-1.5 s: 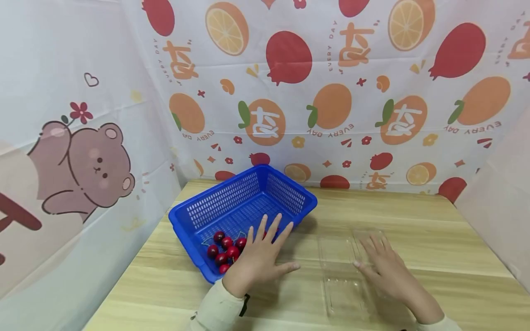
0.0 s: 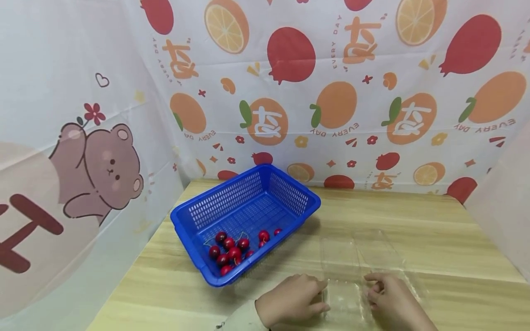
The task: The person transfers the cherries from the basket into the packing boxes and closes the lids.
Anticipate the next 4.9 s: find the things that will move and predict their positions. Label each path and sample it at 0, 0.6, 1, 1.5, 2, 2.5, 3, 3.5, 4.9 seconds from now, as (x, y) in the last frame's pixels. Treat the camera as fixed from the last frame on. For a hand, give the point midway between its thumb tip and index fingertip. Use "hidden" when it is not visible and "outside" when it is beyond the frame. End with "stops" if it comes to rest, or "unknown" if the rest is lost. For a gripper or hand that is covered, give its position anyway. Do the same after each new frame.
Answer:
left hand: (312, 306) (304, 317) (274, 287) (256, 218) (255, 220) (256, 233) (252, 243) (252, 243) (266, 233)

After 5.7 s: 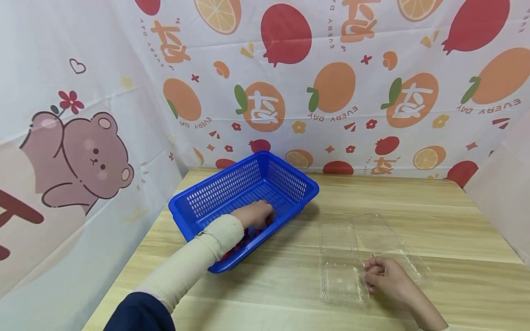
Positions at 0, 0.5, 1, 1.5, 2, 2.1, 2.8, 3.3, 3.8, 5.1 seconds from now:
pair of red cherries: (268, 219) (263, 199) (278, 213) (305, 257) (321, 272) (324, 273) (333, 279) (334, 281) hidden (332, 279)
left hand: (254, 226) (252, 208) (270, 226) (298, 272) (312, 284) (314, 285) (322, 292) (324, 294) (333, 295) (326, 310)

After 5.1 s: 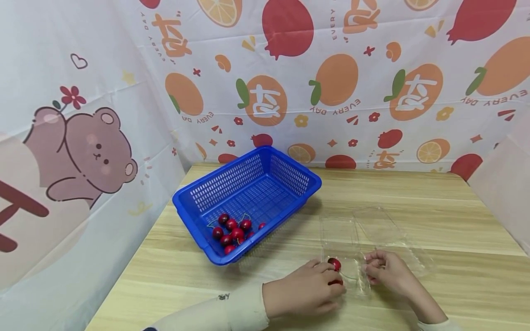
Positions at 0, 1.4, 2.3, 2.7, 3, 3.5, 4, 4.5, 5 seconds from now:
left hand: (328, 302) (236, 215) (235, 221) (238, 222) (236, 226) (231, 227) stops

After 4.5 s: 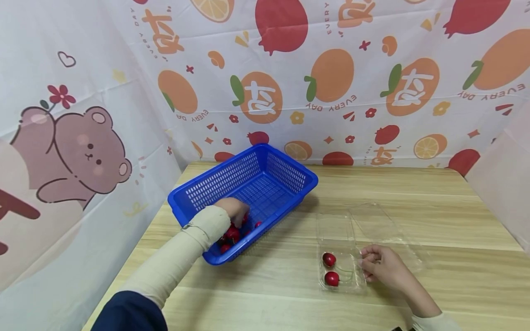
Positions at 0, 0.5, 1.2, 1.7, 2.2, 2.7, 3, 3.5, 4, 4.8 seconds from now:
pair of red cherries: (241, 220) (241, 219) (243, 211) (247, 203) (252, 196) (264, 198) (278, 211) (299, 239) (322, 255) (342, 261)
left hand: (223, 224) (225, 223) (233, 212) (236, 204) (241, 199) (251, 201) (261, 212) (278, 238) (303, 256) (325, 266)

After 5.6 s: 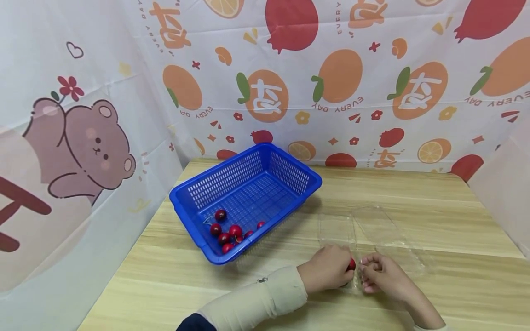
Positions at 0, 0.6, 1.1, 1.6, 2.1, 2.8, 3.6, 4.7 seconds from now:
left hand: (334, 273) (336, 274) (337, 272) (339, 268) (326, 289) (241, 224) (244, 227) (247, 226)

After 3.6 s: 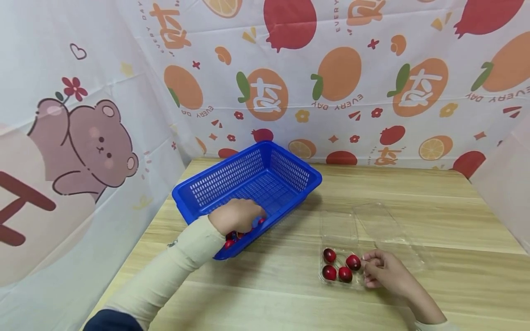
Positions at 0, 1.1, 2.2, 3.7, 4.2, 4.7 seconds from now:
pair of red cherries: (259, 222) hidden (262, 217) (265, 206) (287, 217) (314, 242)
left hand: (245, 224) (248, 223) (248, 222) (257, 214) (278, 219) (313, 246)

